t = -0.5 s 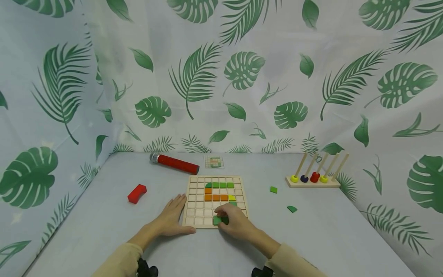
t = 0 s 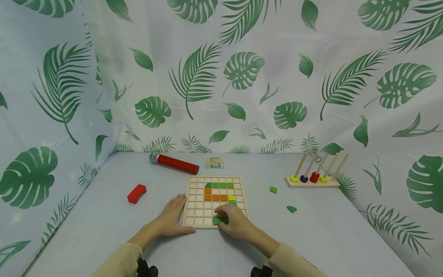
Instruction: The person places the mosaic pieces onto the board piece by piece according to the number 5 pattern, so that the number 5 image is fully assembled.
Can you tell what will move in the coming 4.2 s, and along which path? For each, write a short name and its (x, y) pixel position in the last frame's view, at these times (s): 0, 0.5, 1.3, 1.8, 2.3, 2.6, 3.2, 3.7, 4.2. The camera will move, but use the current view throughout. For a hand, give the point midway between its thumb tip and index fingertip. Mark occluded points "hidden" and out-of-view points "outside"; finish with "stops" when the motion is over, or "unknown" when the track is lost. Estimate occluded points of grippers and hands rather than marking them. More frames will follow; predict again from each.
dark green quarter-circle mosaic tile: (292, 209) (292, 209) (292, 209) (292, 208) (292, 208) (290, 210) (290, 208) (277, 205) (237, 206)
right hand: (224, 217) (224, 217) (250, 203) (279, 200) (296, 208) (295, 209) (296, 206) (283, 202) (244, 203)

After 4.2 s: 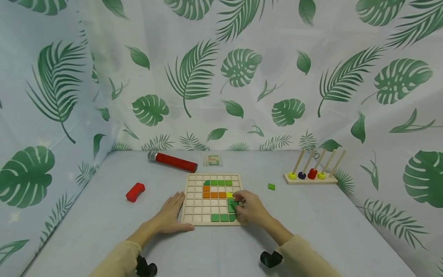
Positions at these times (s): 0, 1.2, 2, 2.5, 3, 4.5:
dark green quarter-circle mosaic tile: (235, 204) (206, 217) stops
light green square mosaic tile: (271, 186) (271, 186) (271, 186) (271, 186) (271, 186) (245, 187)
right hand: (242, 201) (212, 213) (226, 199) (253, 189) (274, 185) (254, 184)

